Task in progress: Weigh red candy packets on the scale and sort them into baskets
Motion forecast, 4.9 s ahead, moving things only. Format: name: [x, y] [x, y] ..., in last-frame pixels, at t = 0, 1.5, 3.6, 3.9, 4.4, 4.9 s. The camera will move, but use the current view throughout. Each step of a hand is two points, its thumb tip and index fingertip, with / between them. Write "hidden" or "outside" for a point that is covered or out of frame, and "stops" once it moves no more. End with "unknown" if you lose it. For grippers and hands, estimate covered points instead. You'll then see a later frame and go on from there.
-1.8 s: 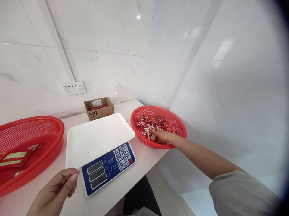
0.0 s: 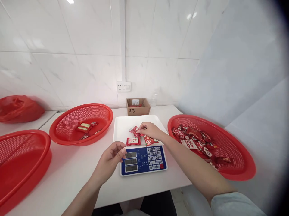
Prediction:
shiny red candy packet with bold lettering: hidden [129, 160] [126, 169] [128, 169] [124, 170] [126, 170]
red candy packet with white dots: hidden hidden hidden hidden [151, 125] [145, 131]
dark red candy packet with cream label: hidden hidden hidden [173, 123] [142, 138] [143, 141]
red candy packet with round white print: [149, 140] [149, 133] hidden hidden hidden hidden
left hand: [125, 148]/[126, 148] [132, 162]/[134, 162] [131, 170]/[132, 177] [134, 170]/[135, 175] [129, 171]/[130, 176] [130, 172]/[132, 176]
right hand: [138, 131]/[140, 131] [149, 135]/[149, 129] [175, 136]/[176, 135] [168, 126]/[170, 127] [146, 128]/[146, 122] [142, 146]/[139, 141]

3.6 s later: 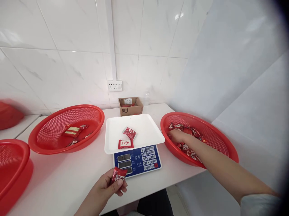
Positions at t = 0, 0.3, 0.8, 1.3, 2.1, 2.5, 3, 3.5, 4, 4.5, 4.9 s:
shiny red candy packet with bold lettering: [119, 175] [122, 174] [117, 176] [119, 176] [134, 195] [134, 193] [134, 195] [133, 191] [132, 184] [134, 164] [133, 139]
red candy packet with white dots: hidden hidden [143, 126] [137, 132] stops
dark red candy packet with cream label: hidden [166, 122] [135, 139] [137, 142] [139, 142] stops
left hand: [124, 177]/[125, 183] [127, 176]/[129, 180] [122, 177]/[124, 182] [124, 178]/[125, 181] [139, 206]/[135, 205] [138, 202]/[133, 200] [139, 203]/[129, 207] [136, 195]/[126, 205] [130, 188]/[132, 192] [126, 179]/[129, 173] [123, 179]/[125, 179]
right hand: [168, 135]/[168, 133] [161, 126]/[163, 126] [139, 129]/[138, 123] [136, 148]/[133, 143] [133, 198]/[141, 210] [133, 194]/[142, 206] [134, 189]/[143, 205] [134, 187]/[140, 201] [133, 183]/[135, 194] [140, 159]/[140, 166] [139, 134]/[141, 133]

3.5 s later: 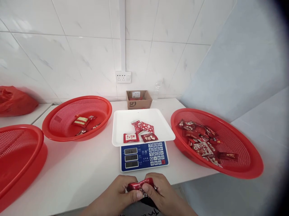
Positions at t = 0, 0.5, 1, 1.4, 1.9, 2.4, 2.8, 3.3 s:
shiny red candy packet with bold lettering: [140, 185] [139, 179] [142, 159] [141, 134] [145, 134] [137, 136] [138, 137] [139, 139]
left hand: [144, 191]/[133, 198] [138, 184]/[139, 186] [134, 173]/[137, 167] [131, 174]/[132, 173] [133, 174]/[135, 174] [133, 176]/[134, 176] [130, 175]/[132, 175] [133, 176]/[135, 176]
right hand: [142, 183]/[147, 196] [141, 179]/[142, 189] [148, 155]/[148, 161] [148, 129]/[150, 128] [149, 137]/[147, 138] [132, 138]/[134, 128] [134, 133]/[130, 126] [136, 143]/[134, 134]

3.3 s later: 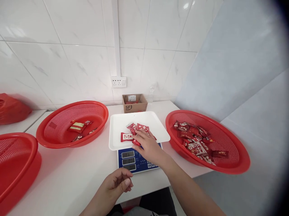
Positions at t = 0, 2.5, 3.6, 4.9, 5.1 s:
red candy packet with white label: [127, 137] [127, 137] [91, 126] [62, 149] [62, 149]
shiny red candy packet with bold lettering: [136, 142] [139, 139] [139, 139] [128, 139] [113, 130]
red plastic basket: [11, 167] [58, 137] [67, 134] stops
left hand: [130, 178]/[133, 179] [97, 136]/[94, 131] [93, 127]/[94, 123] [129, 135]/[127, 135] [112, 131]/[109, 131]
right hand: [133, 146]/[130, 138] [177, 143]/[176, 138] [175, 139]/[175, 134] stops

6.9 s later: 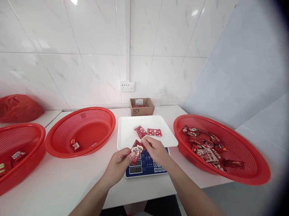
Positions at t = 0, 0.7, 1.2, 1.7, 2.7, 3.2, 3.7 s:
pinkish-red candy packet with white edge: [140, 131] [143, 137] [133, 144] [134, 142] [148, 140] [141, 147] [121, 132]
red candy packet with white dots: [155, 132] [155, 132] [155, 132] [151, 134] [156, 141] [153, 144] [152, 143]
dark red candy packet with cream label: [136, 151] [127, 141] [130, 153] [131, 150] [105, 135] [95, 129] [95, 129]
left hand: [135, 152]/[133, 163] [126, 142]/[127, 137] [131, 143]/[135, 142] [131, 142]/[136, 141] [112, 131]/[102, 121] [141, 144]/[144, 143] [122, 133]/[122, 129]
right hand: [142, 140]/[142, 146] [141, 141]/[141, 134] [148, 141]/[144, 133] [151, 137]/[149, 131] [152, 140]/[153, 137] [148, 146]/[147, 142] [148, 144]/[147, 141]

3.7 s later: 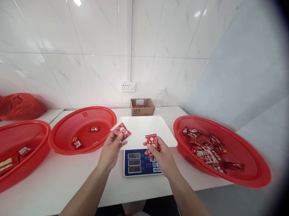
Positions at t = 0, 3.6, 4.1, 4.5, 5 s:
pinkish-red candy packet with white edge: [121, 131] [103, 123] stops
red candy packet with white dots: [152, 142] [101, 123] stops
bunch of red candy packets: hidden hidden hidden [194, 150] [187, 130]
right hand: [148, 143]/[147, 140] [189, 153]/[180, 143] [194, 154]/[180, 145] [196, 160]/[185, 153] [185, 128]/[181, 120]

